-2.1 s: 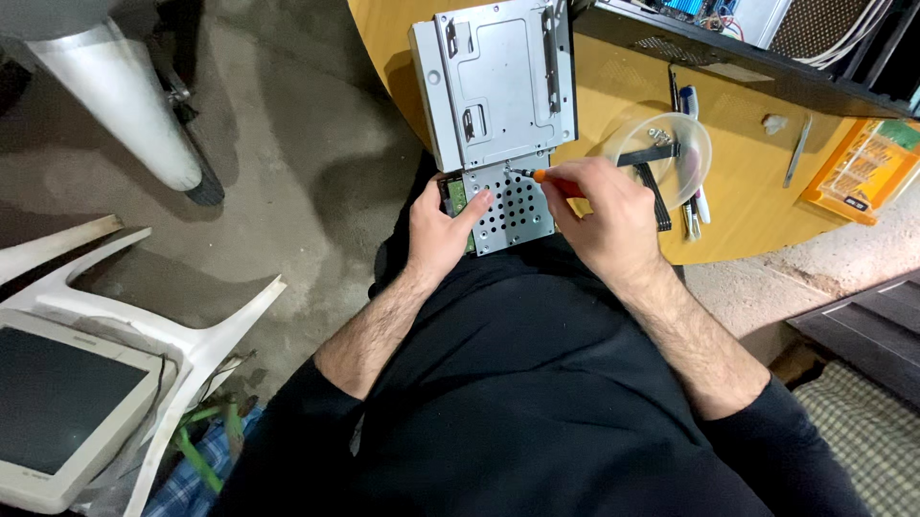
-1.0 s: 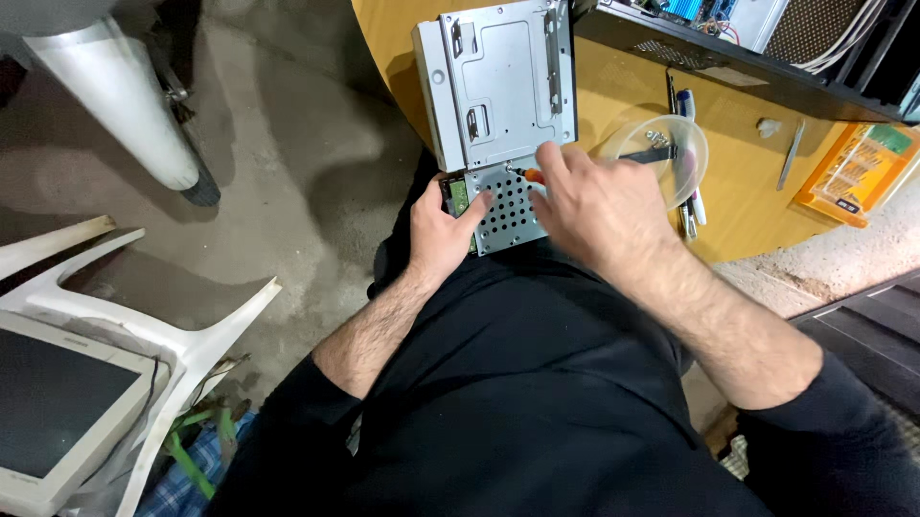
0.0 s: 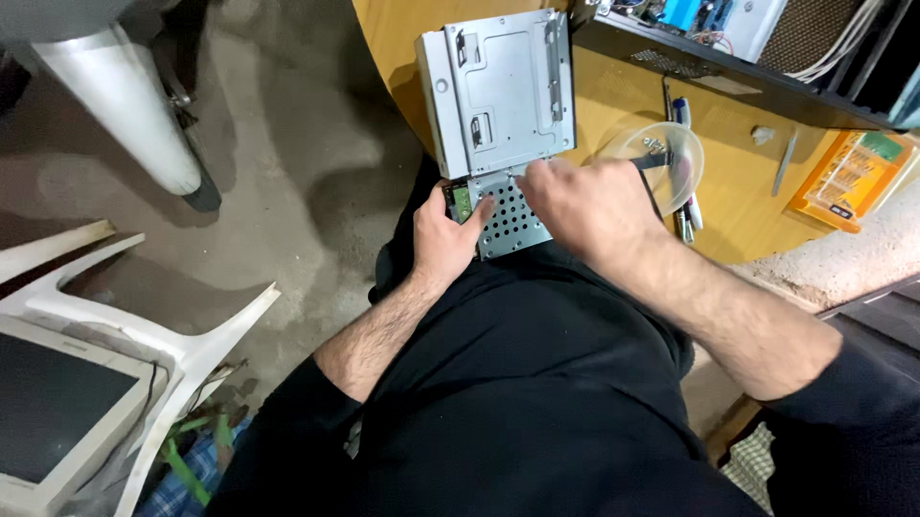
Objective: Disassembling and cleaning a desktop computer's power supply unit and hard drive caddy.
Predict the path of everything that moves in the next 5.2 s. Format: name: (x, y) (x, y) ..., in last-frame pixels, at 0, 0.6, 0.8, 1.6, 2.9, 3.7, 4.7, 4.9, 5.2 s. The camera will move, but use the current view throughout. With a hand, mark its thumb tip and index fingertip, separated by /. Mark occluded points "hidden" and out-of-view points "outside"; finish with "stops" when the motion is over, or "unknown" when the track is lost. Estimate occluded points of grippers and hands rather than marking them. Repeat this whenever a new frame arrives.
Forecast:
metal hard drive caddy: (500, 129) (498, 132) (501, 134) (504, 137) (502, 133) (497, 129) (533, 180) (523, 180) (482, 138)
red and orange screwdriver: (523, 181) (529, 178) (523, 184) hidden hidden (579, 218) (648, 324) (675, 270) (665, 67)
left hand: (496, 198)/(460, 184) (492, 201)/(465, 194) (494, 197)/(461, 188) (496, 205)/(460, 188) (495, 201)/(453, 187) (483, 192)/(465, 191) (425, 224)/(436, 191) (494, 235)/(416, 145) (450, 165)/(430, 130)
right hand: (538, 181)/(548, 187) (558, 175)/(555, 179) (550, 178)/(551, 186) (543, 185)/(549, 198) (544, 184)/(545, 194) (554, 243)/(590, 225) (597, 288)/(617, 284) (616, 247)/(625, 240) (551, 152)/(619, 107)

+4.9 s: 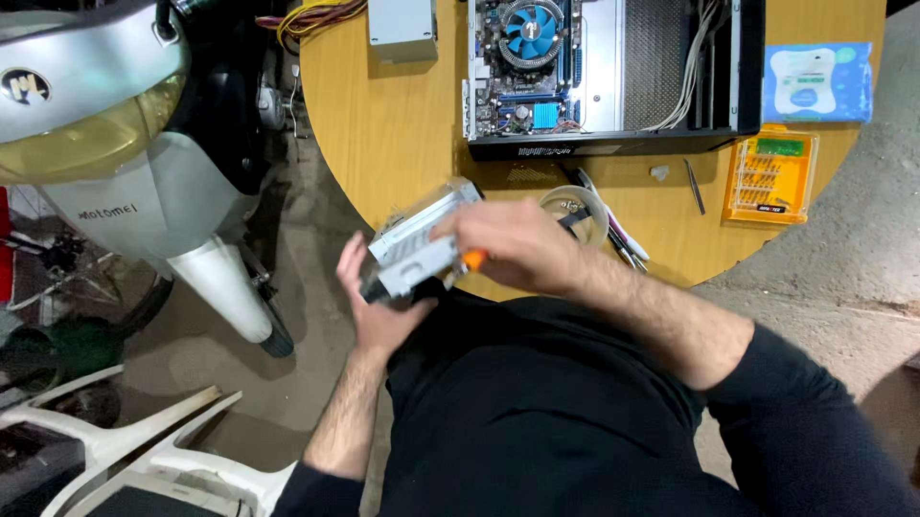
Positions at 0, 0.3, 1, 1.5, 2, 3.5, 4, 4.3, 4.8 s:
metal hard drive caddy: (421, 244) (415, 231) (410, 225) (423, 195) (427, 192) (422, 199) (407, 188) (402, 181) (402, 181)
red and orange screwdriver: (471, 260) (436, 158) (576, 203) (659, 222) (646, 217) (650, 225) stops
left hand: (443, 295)/(366, 245) (423, 260)/(403, 240) (388, 216)/(388, 234) (408, 192)/(396, 203) (402, 190)/(372, 194) (405, 237)/(390, 228) (387, 233)/(367, 240) (388, 227)/(363, 229) (400, 142)/(390, 128)
right hand: (452, 260)/(470, 257) (419, 220)/(442, 184) (563, 222)/(560, 210) (651, 231)/(662, 223) (644, 225)/(653, 213) (431, 222)/(459, 183) (416, 211)/(448, 174) (401, 218)/(440, 175) (375, 151)/(404, 112)

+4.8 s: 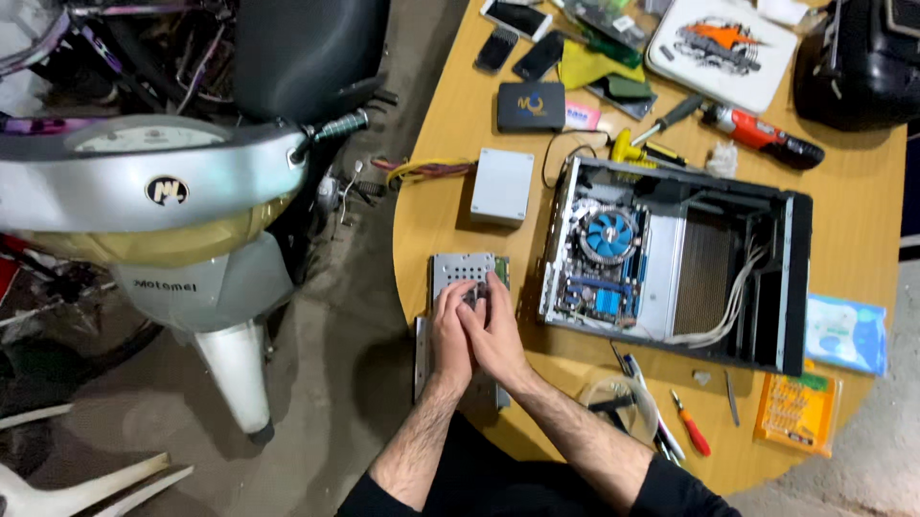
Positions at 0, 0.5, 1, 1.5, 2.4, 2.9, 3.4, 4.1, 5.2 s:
red and orange screwdriver: (690, 425) (690, 425) (690, 425) (690, 425) (690, 425) (690, 425) (690, 425) (687, 412) (686, 454)
grey power supply unit with cables: (502, 187) (498, 186) (457, 256) (495, 459) (523, 473) (547, 474) (577, 470) (595, 431) (618, 438)
clear plastic tub with screws and black strips: (618, 409) (618, 409) (618, 409) (618, 409) (618, 409) (665, 423) (816, 419) (811, 405) (811, 405)
left hand: (482, 302)/(474, 286) (486, 201)/(469, 197) (439, 273)/(425, 268) (492, 495)/(446, 439) (494, 495)/(501, 472) (528, 489)/(518, 437) (554, 472)/(547, 431) (575, 434)/(560, 399) (632, 496)/(650, 446)
right hand: (460, 308)/(488, 274) (496, 209)/(522, 208) (470, 289)/(497, 255) outside/(518, 417) (658, 431)/(679, 404) (695, 454)/(690, 419) (824, 446)/(846, 437) (683, 429)/(694, 417) (673, 445)/(685, 447)

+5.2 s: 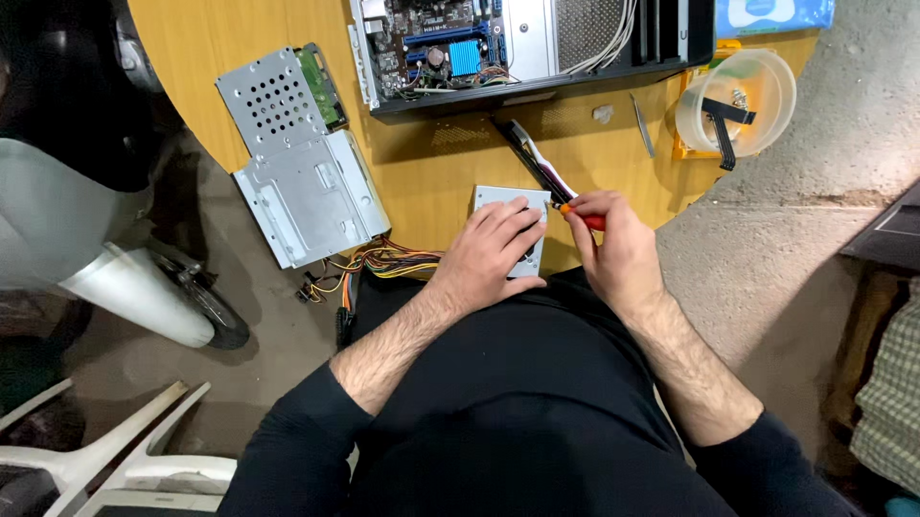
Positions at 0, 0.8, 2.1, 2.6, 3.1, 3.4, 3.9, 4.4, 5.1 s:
red and orange screwdriver: (584, 218) (537, 188) (553, 195) (546, 195) (538, 195) (533, 195) hidden hidden hidden
left hand: (543, 281)/(545, 225) (553, 273)/(545, 215) (555, 274)/(543, 215) (558, 272)/(543, 213) (557, 272)/(543, 213) (557, 272)/(544, 215) (556, 273)/(546, 215) (559, 273)/(546, 214) (544, 203)/(540, 187)
right hand: (569, 214)/(581, 212) (547, 185)/(570, 188) (561, 195)/(558, 177) (546, 197)/(551, 162) (553, 189)/(557, 167) (528, 207)/(536, 158) (556, 195)/(551, 174) (559, 202)/(547, 191) (559, 199)/(557, 185)

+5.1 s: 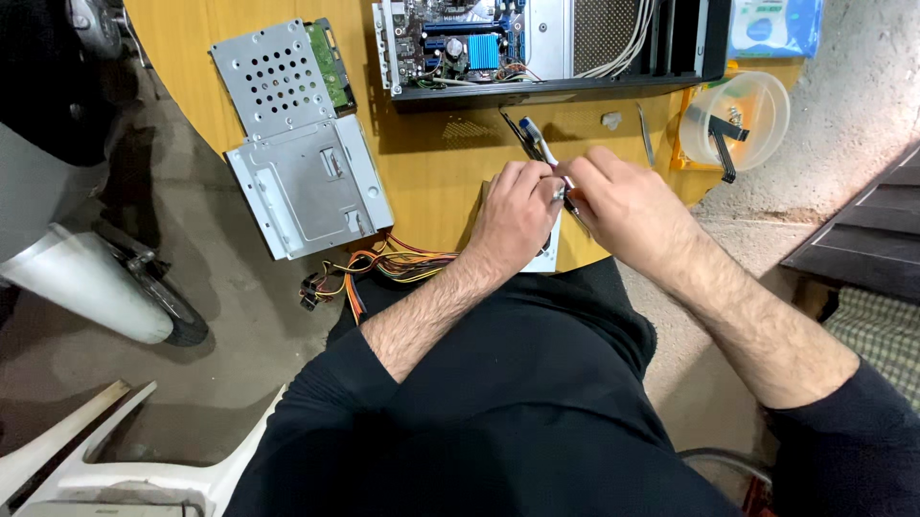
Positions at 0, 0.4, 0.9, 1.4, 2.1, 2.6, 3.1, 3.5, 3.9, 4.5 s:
red and orange screwdriver: hidden hidden (569, 193) (597, 195) (594, 204) (602, 202) (575, 226) (576, 258) stops
left hand: (556, 202)/(556, 187) (553, 201)/(547, 191) (546, 197)/(550, 186) (560, 190)/(558, 186) (566, 189)/(552, 187) (488, 151)/(485, 151) (530, 239)/(528, 216) (508, 248)/(510, 240) (516, 262)/(522, 260) (507, 258)/(508, 238)
right hand: (576, 199)/(578, 185) (581, 208)/(574, 186) (564, 221)/(569, 191) (590, 202)/(587, 189) (562, 195)/(566, 184) (572, 192)/(572, 193) (547, 221)/(546, 219) (546, 257)/(553, 247) (552, 269)/(557, 261) (548, 263)/(551, 254)

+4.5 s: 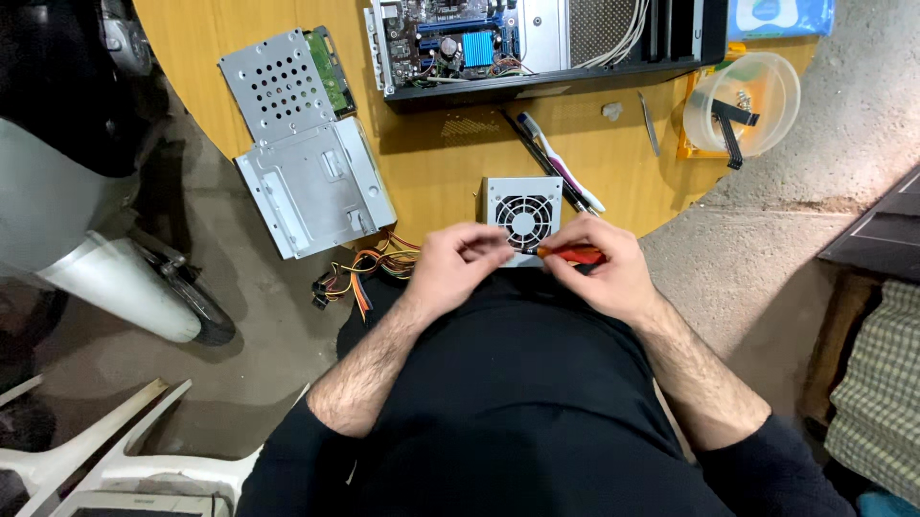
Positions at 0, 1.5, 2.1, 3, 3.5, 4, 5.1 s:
red and orange screwdriver: (571, 254) (574, 223) (520, 193) (487, 194) hidden hidden (502, 192)
left hand: (506, 253)/(507, 232) (492, 174)/(496, 151) (494, 221)/(487, 171) (496, 217)/(486, 172) stops
right hand: (545, 256)/(547, 247) (554, 230)/(562, 205) (515, 194)/(509, 187) (478, 204)/(481, 177) (493, 197)/(483, 193) (504, 185)/(541, 196) (515, 195)/(525, 199)

